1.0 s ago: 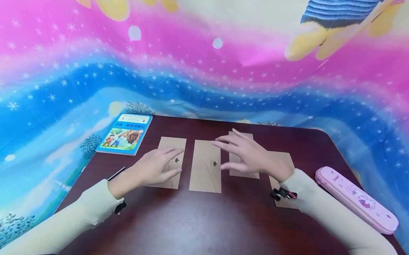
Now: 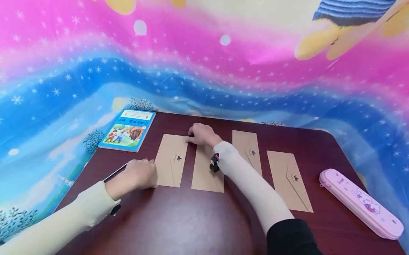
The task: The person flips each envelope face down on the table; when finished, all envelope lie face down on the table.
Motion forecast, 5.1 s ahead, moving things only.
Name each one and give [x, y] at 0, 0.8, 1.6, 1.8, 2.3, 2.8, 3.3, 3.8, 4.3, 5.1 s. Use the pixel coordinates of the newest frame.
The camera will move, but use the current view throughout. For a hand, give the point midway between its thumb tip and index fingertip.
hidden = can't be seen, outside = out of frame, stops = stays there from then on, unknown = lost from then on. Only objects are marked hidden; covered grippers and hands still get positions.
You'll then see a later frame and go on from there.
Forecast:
brown paper envelope: [171, 159] [170, 159] [172, 156] [172, 156] [171, 153] stops
left hand: [156, 179] [154, 181] [160, 181] [165, 178] [167, 176] [168, 180] [170, 167] [173, 168] [169, 166] [168, 164]
right hand: [189, 140] [191, 138] [185, 132] [184, 129] [181, 126] [179, 133] [179, 135] [180, 137] stops

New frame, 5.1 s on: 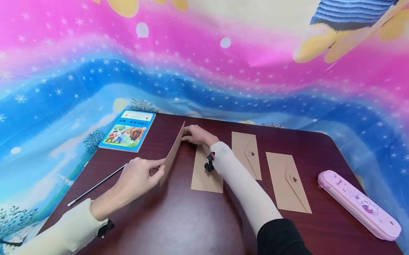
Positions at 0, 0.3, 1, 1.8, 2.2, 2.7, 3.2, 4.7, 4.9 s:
brown paper envelope: [174, 152] [173, 152] [172, 154] [171, 160] stops
left hand: [168, 164] [165, 162] [157, 165] [157, 174] [160, 180] [158, 177] [154, 174] [196, 189] [196, 189]
right hand: [183, 138] [184, 139] [187, 133] [185, 139] [183, 140] [184, 141] [185, 139] [225, 141] [223, 142]

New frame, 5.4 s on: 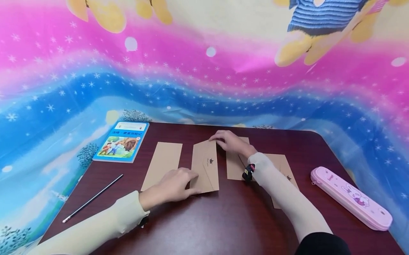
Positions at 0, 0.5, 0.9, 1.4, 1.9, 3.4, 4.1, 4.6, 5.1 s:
brown paper envelope: [205, 165] [201, 160] [203, 158] [206, 157] [203, 160] [204, 165] stops
left hand: [201, 186] [213, 170] [205, 172] [202, 171] [201, 170] [192, 180] [195, 189] [195, 194] [194, 194]

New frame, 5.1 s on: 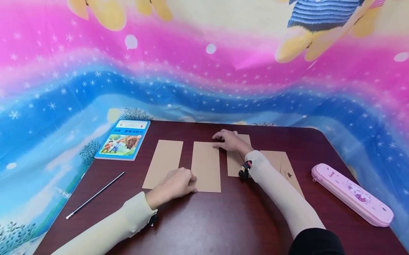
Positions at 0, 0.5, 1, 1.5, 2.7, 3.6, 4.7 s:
left hand: [195, 191] [211, 185] [235, 179] [237, 176] [246, 166] [256, 154] [252, 154]
right hand: [216, 141] [249, 135] [252, 137] [253, 136] [249, 127] [247, 125] [244, 136]

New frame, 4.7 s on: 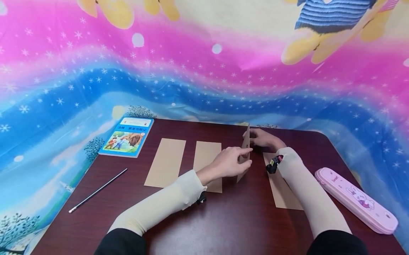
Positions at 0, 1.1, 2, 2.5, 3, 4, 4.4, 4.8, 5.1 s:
brown paper envelope: [245, 151] [245, 154] [247, 168] [247, 167] [246, 162] stops
left hand: [255, 155] [243, 157] [238, 184] [239, 188] [239, 181] [239, 179] [260, 180] [279, 204] [281, 207]
right hand: [248, 138] [255, 133] [254, 146] [253, 145] [253, 141] [251, 137] [272, 144] [294, 159] [292, 158]

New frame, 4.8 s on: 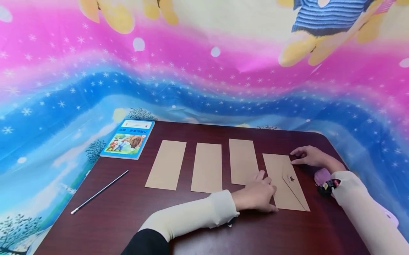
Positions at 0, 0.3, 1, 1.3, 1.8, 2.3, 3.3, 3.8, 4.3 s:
brown paper envelope: [285, 181] [285, 181] [286, 180] [286, 178] [287, 176] [291, 175] [289, 173] [290, 173] [288, 170]
left hand: [278, 204] [280, 207] [279, 205] [278, 205] [277, 208] [297, 194] [308, 189] stops
right hand: [294, 159] [291, 159] [294, 157] [292, 154] [291, 151] [292, 149] [283, 149] unknown

